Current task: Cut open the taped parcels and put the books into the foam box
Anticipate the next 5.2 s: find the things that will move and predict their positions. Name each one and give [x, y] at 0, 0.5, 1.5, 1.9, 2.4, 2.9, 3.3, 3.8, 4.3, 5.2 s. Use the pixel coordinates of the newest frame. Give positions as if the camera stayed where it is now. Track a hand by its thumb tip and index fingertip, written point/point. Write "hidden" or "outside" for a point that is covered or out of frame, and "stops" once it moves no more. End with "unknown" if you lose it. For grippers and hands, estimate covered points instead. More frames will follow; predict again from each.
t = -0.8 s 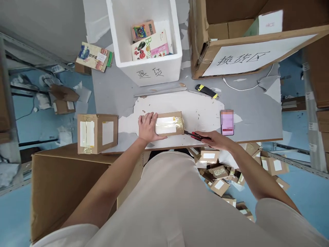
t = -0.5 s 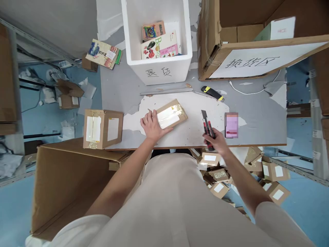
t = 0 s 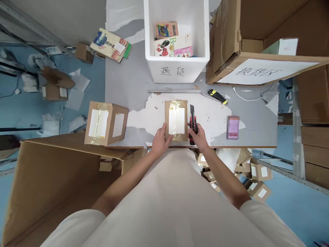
red and black utility knife: [193, 125] [194, 139] [203, 132] [204, 127] [205, 139] [212, 136] [195, 130] [197, 122] [196, 135] [197, 114]
left hand: [171, 137]/[164, 123] [173, 112]/[168, 102] [173, 134]/[168, 111] [173, 134]/[169, 111] [173, 134]/[168, 111] [171, 135]/[161, 114] [158, 132]/[156, 125] [158, 122]/[158, 122] [160, 138]/[157, 129] [167, 133]/[173, 131]
right hand: [188, 129]/[190, 126] [193, 138]/[194, 136] [200, 132]/[200, 123] [202, 132]/[198, 122] [202, 141]/[197, 131] [205, 144]/[208, 136] [188, 134]/[193, 131] [190, 125]/[195, 123] [188, 140]/[193, 139] [195, 120]/[197, 118]

